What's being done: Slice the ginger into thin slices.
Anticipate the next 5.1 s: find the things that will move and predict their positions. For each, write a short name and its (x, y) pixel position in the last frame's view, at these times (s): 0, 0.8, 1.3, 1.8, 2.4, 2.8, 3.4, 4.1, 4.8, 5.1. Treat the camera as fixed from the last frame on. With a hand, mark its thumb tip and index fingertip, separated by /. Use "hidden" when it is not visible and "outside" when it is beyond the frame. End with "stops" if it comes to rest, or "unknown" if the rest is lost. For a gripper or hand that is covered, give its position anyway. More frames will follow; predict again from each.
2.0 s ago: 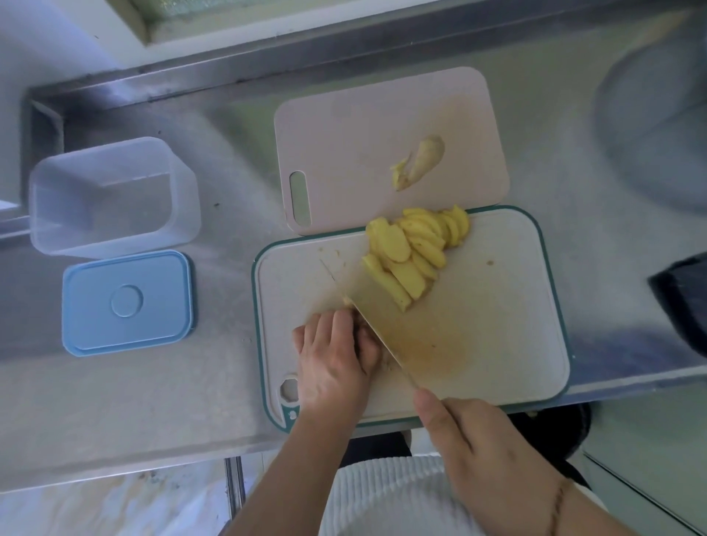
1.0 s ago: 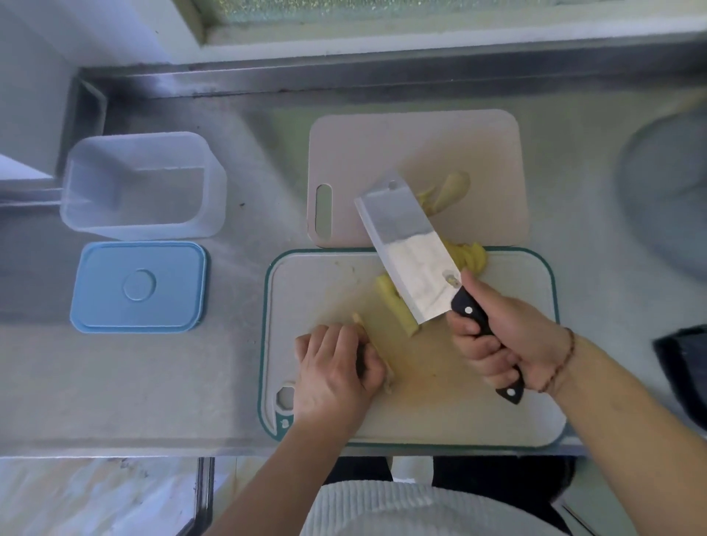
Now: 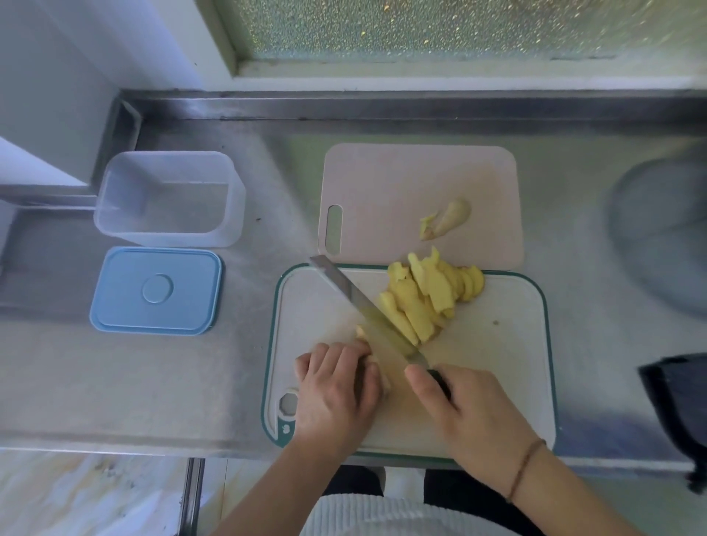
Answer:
cleaver with black handle: (387, 328) (390, 386) (385, 382) (390, 383) (390, 384) (390, 384) (387, 381) (381, 373) (378, 369) (395, 390)
left hand: (369, 360)/(366, 360) (361, 360)/(355, 373) stops
right hand: (411, 369)/(443, 414) (414, 424)/(436, 478) (415, 423)/(439, 476) (415, 415)/(439, 480) (414, 426)/(443, 482) (419, 431)/(443, 485) (421, 425)/(435, 478) (411, 413)/(428, 469) (402, 405)/(424, 460) (419, 428)/(437, 479)

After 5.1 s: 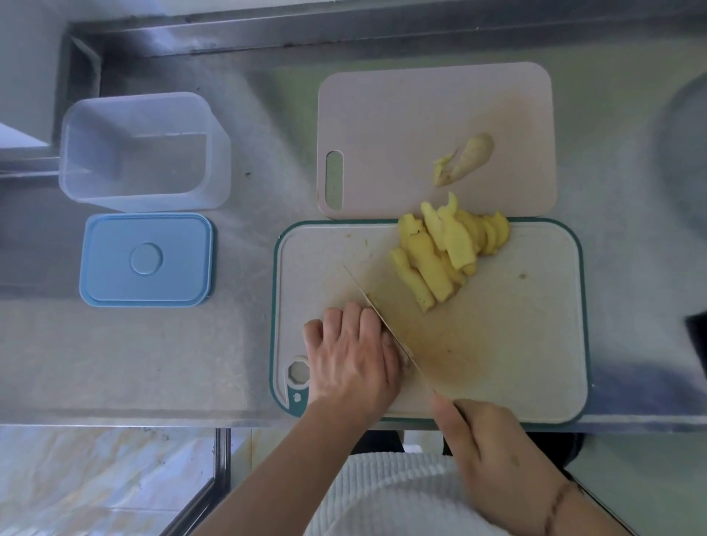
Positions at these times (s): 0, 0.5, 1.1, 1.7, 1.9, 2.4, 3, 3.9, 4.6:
cleaver with black handle: (411, 358) (407, 346) (421, 287) (432, 304) (456, 301) (604, 263) (544, 251) (417, 339) (382, 329)
ginger chunk: (390, 333) (387, 333) (363, 321) (349, 289) hidden hidden hidden (349, 316) (355, 324)
small ginger nub: hidden (362, 301) (362, 301) (360, 305) (382, 264) (437, 158) (437, 165) stops
left hand: (375, 326)/(368, 341) (375, 328)/(368, 342) (374, 322)/(348, 329) (344, 304)/(339, 276) (354, 317)/(359, 300) (426, 151)/(435, 144) (409, 318)/(387, 264) (335, 334)/(344, 306) (361, 343)/(358, 327)
right hand: (441, 402)/(460, 448) (434, 380)/(460, 435) (447, 321)/(469, 371) (471, 346)/(486, 396) (494, 349)/(509, 405) (638, 327)/(646, 407) (574, 279)/(579, 343) (447, 382)/(471, 424) (410, 359)/(438, 413)

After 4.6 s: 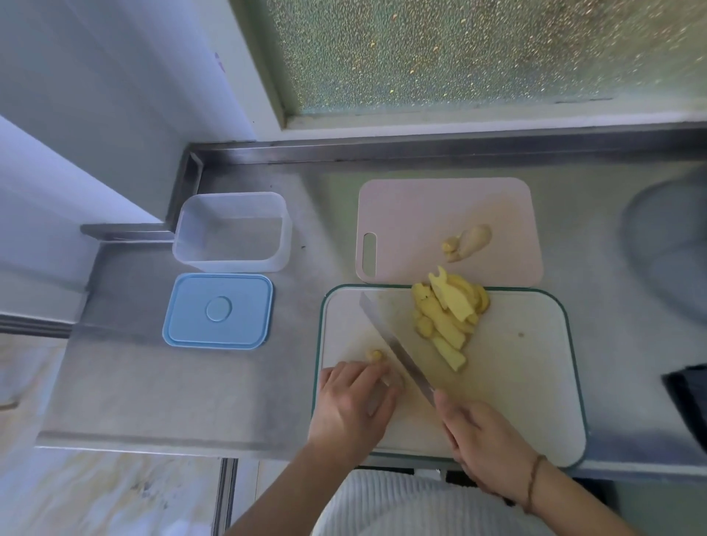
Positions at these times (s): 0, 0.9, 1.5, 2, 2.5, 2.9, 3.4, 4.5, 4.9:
cleaver with black handle: (411, 368) (418, 364) (424, 367) (426, 377) (428, 378) (421, 374) (410, 359) (440, 356) (456, 379)
ginger chunk: (386, 368) (398, 361) (408, 365) (403, 369) (405, 371) (406, 373) (405, 370) (429, 368) (431, 367)
left hand: (391, 384)/(388, 371) (409, 381)/(395, 351) (394, 362)/(395, 348) (394, 365)/(396, 359) (393, 370)/(399, 362) (392, 371)/(399, 368) (392, 371)/(396, 366) (418, 360)/(415, 358) (418, 359)/(412, 356)
right hand: (435, 390)/(458, 441) (443, 400)/(471, 441) (452, 399)/(477, 447) (458, 409)/(478, 458) (461, 413)/(483, 463) (454, 407)/(474, 455) (437, 389)/(469, 434) (470, 384)/(495, 436) (488, 398)/(503, 458)

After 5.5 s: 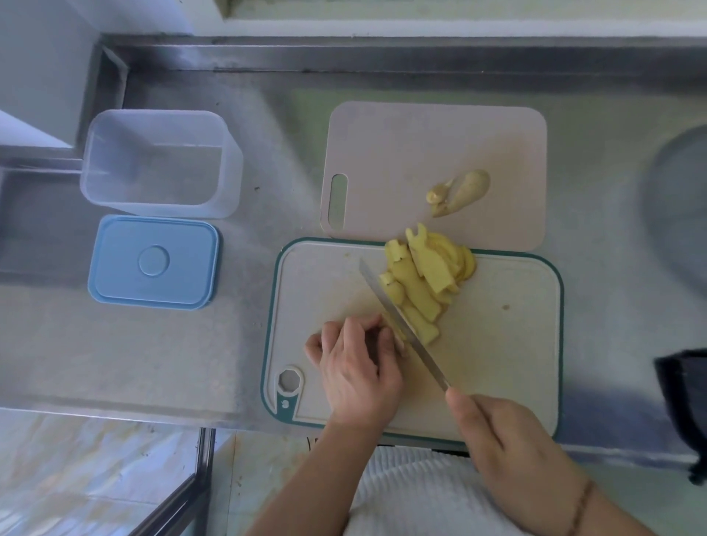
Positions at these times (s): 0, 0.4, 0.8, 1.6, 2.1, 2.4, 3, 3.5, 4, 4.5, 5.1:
cleaver with black handle: (419, 346) (415, 349) (414, 345) (418, 354) (417, 355) (416, 356) (411, 346) (419, 354) (407, 301) (421, 357) (414, 344)
right hand: (448, 391)/(471, 444) (452, 399)/(476, 453) (445, 389)/(479, 442) (449, 404)/(483, 455) (454, 403)/(477, 460) (450, 405)/(473, 458) (442, 398)/(473, 449) (444, 401)/(478, 452) (433, 335)/(458, 390) (451, 407)/(475, 460) (445, 393)/(476, 445)

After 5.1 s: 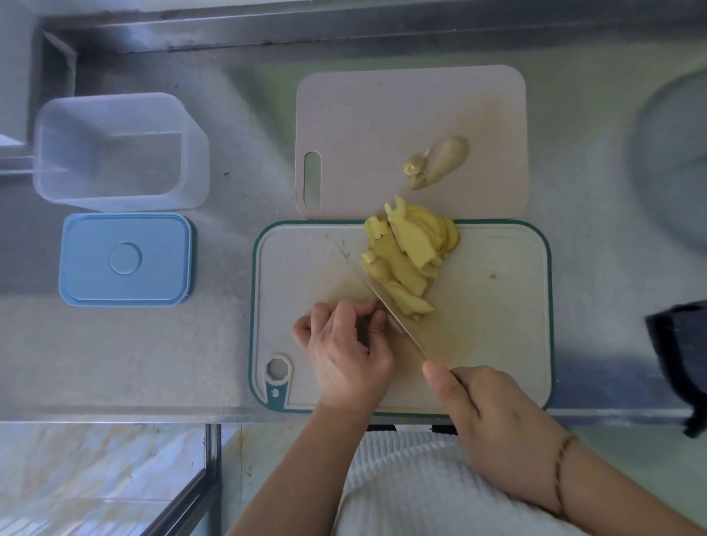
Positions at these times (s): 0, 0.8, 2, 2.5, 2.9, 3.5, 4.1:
cleaver with black handle: (398, 320) (407, 336) (404, 325) (402, 329) (390, 321) (370, 290) (534, 294)
right hand: (431, 368)/(467, 417) (433, 376)/(478, 426) (440, 371)/(476, 423) (433, 376)/(467, 427) (422, 368)/(457, 416) (396, 327)/(421, 377) (579, 315)/(588, 398)

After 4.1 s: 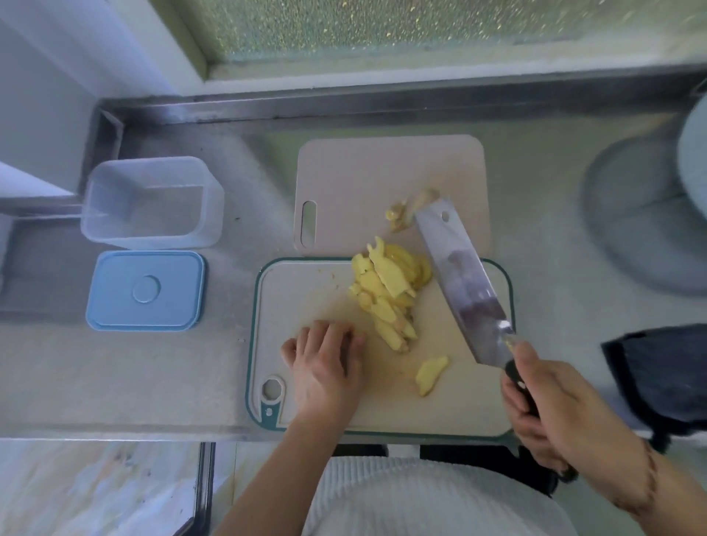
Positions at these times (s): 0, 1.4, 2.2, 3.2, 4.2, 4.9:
cleaver with black handle: (481, 315) (504, 327) (486, 333) (510, 329) (479, 323) (472, 328)
pile of yellow ginger slices: (387, 287) (387, 287) (391, 289) (369, 317) (341, 332) (341, 332)
single ginger slice: (431, 374) (444, 365) hidden hidden hidden hidden
left hand: (352, 334)/(349, 337) (420, 392)/(431, 375) (352, 316)/(365, 305) (373, 342)/(393, 309) (358, 293)/(358, 294) (375, 278)/(362, 273)
right hand: (511, 330)/(529, 404) (531, 356)/(555, 424) (506, 358)/(525, 421) (529, 357)/(541, 419) (500, 350)/(512, 405) (493, 358)/(510, 407)

